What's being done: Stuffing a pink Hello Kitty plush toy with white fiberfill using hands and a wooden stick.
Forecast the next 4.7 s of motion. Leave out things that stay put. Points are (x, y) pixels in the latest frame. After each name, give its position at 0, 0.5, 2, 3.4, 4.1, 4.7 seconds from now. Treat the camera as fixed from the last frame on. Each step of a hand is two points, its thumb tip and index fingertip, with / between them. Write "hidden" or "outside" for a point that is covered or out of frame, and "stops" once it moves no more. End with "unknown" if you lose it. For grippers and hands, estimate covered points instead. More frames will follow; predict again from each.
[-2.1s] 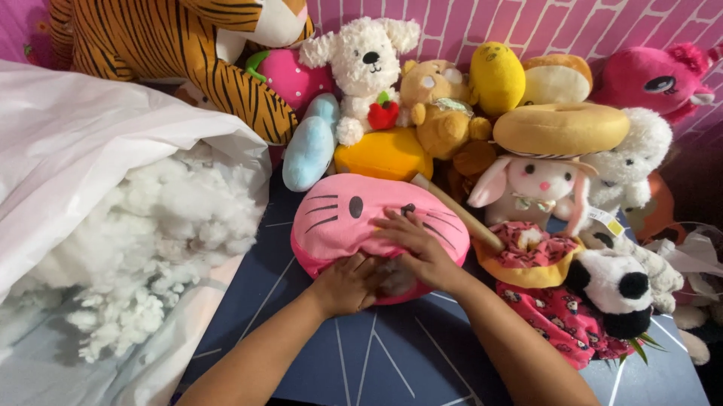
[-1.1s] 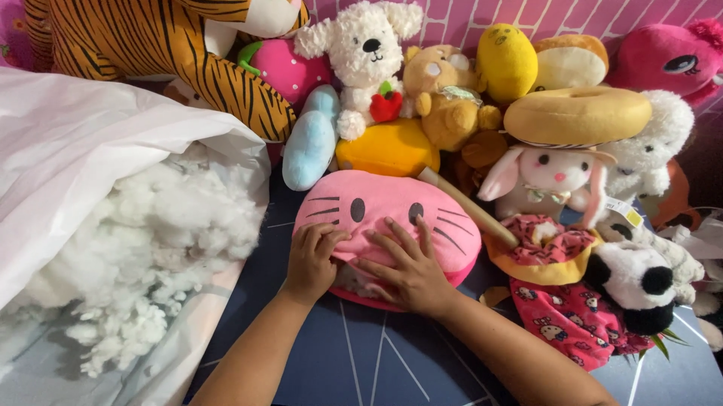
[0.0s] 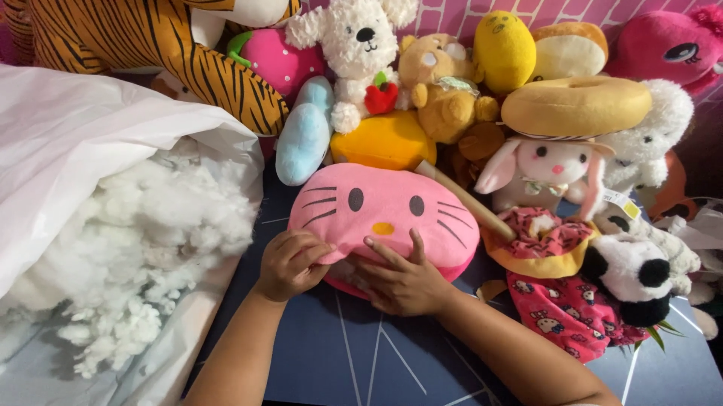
small clump of white fiberfill: hidden hidden hidden (174, 324) (341, 246) (352, 251)
left hand: (330, 250)/(333, 250) (347, 272)/(353, 266) (343, 259)/(352, 254) (193, 338)/(160, 321) (378, 265)/(380, 261) (359, 265)/(350, 241)
right hand: (367, 289)/(352, 269) (360, 279)/(358, 250) (367, 279)/(357, 256) (364, 290)/(360, 246) (395, 273)/(373, 236) (375, 251)/(375, 239)

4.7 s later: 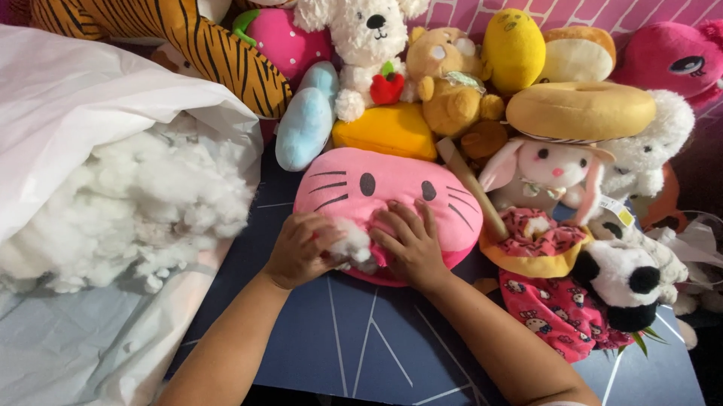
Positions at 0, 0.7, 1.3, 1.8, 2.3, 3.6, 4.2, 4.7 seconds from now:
small clump of white fiberfill: (348, 242) (355, 257) hidden hidden hidden hidden hidden hidden
left hand: (354, 257)/(347, 233) (347, 258)/(337, 261) (344, 226)/(334, 221) (367, 253)/(355, 225) (330, 217)/(320, 223) (335, 236)/(343, 210) (356, 248)/(357, 211) (353, 254)/(363, 222)
right hand: (371, 245)/(372, 232) (363, 251)/(364, 245) (351, 266)/(342, 243) (359, 254)/(362, 247) (370, 268)/(353, 253) (358, 282)/(348, 259) (362, 267)/(354, 241) (377, 245)/(368, 239)

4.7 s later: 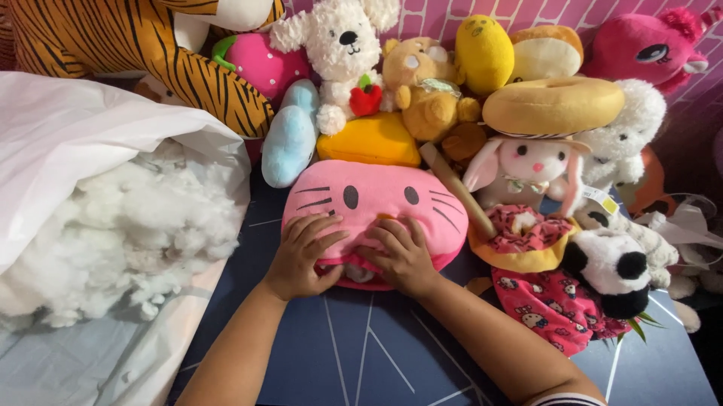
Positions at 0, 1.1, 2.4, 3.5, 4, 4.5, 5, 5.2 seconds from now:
pink Hello Kitty plush: (375, 220) (373, 220) (374, 228) (385, 223) (385, 216) (392, 210) (386, 214) (386, 217)
wooden stick: (458, 189) (458, 189) (347, 371) (357, 349) (364, 277) (374, 278) (378, 287) (373, 294)
left hand: (344, 264)/(351, 232) (328, 228)/(333, 232) (329, 250)/(340, 228) (344, 254)/(350, 230) (334, 251)/(350, 230) (347, 268)/(358, 237) (315, 238)/(336, 238) (331, 245)/(341, 237)
right hand: (367, 254)/(358, 248) (341, 284)/(341, 256) outside outside/(342, 404) (345, 317)/(349, 317) (359, 290)/(361, 289) (362, 298)/(369, 302) (350, 315)/(361, 317)

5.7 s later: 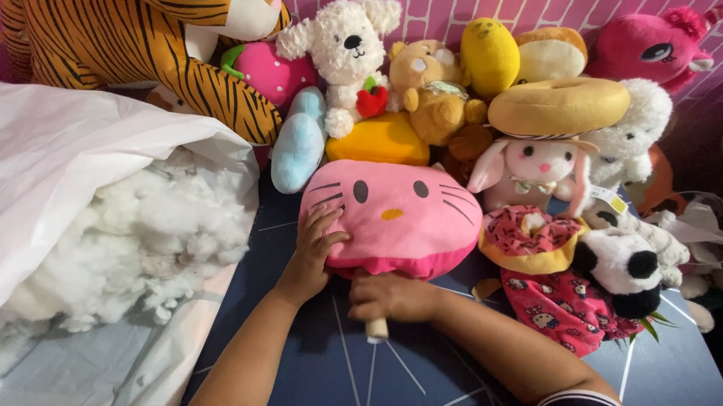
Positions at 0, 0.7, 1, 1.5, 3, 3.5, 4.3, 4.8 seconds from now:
wooden stick: (375, 288) (376, 277) (374, 332) (380, 338) (376, 291) (379, 288) (376, 321) (371, 302)
left hand: (327, 254)/(348, 240) (333, 253)/(351, 232) (338, 241)/(345, 239) (330, 253)/(342, 245) (336, 260)/(337, 248) (329, 253)/(337, 246) (328, 261)/(346, 238) (334, 256)/(342, 237)
right hand: (356, 317)/(352, 315) (357, 296)/(357, 297) (356, 385)/(350, 378) (351, 378)/(355, 370) (361, 312)/(363, 315) (368, 309)/(373, 312) (359, 350)/(371, 350) (356, 333)/(359, 334)

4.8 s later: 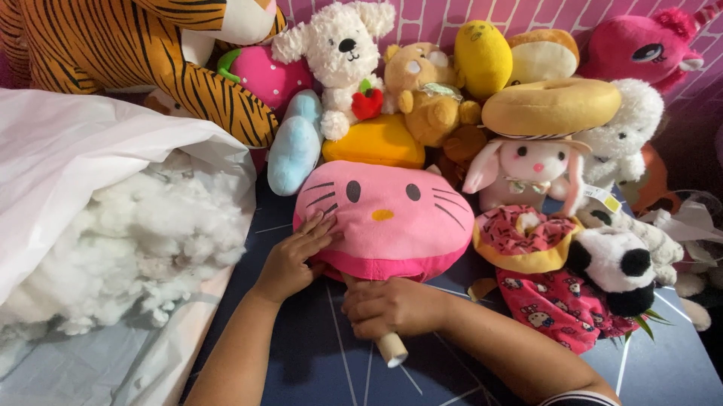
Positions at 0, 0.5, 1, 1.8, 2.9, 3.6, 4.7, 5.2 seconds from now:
pink Hello Kitty plush: (383, 220) (383, 220) (381, 219) (370, 245) (368, 252) (362, 249) (363, 255) (367, 252)
wooden stick: (365, 302) (365, 304) (374, 289) (479, 230) (409, 249) (439, 227) (355, 197) (386, 250)
left hand: (329, 257)/(337, 239) (334, 254)/(337, 233) (332, 256)/(324, 257) (304, 315)/(324, 272) (365, 263)/(345, 208) (378, 269)/(359, 215) (374, 274)/(368, 272) (368, 276)/(371, 270)
right hand: (350, 333)/(354, 335) (356, 339)/(357, 338) (360, 301)/(357, 299) (442, 210)/(448, 168) (375, 244)/(381, 233) (409, 210)/(418, 193) (324, 203)/(330, 192) (361, 252)/(351, 225)

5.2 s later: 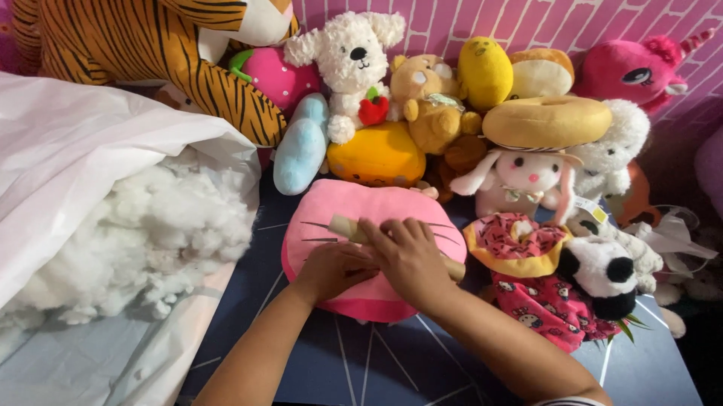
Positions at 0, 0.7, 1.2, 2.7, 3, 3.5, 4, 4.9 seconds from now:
wooden stick: (396, 247) (429, 222) (457, 221) (463, 226) stops
large pile of white fiberfill: (142, 237) (142, 237) (142, 237) (144, 243) (138, 248) (106, 303) (100, 316) (87, 313)
left hand: (374, 273)/(377, 267) (378, 272)/(386, 268) (381, 270)/(386, 267) (106, 257)/(92, 247) (108, 306)/(96, 294) (151, 389)/(132, 396) (241, 354)/(222, 287) (208, 280)/(165, 227)
right hand: (370, 249)/(362, 223) (406, 208)/(411, 191) (437, 209)/(439, 200) (385, 231)/(378, 211) stops

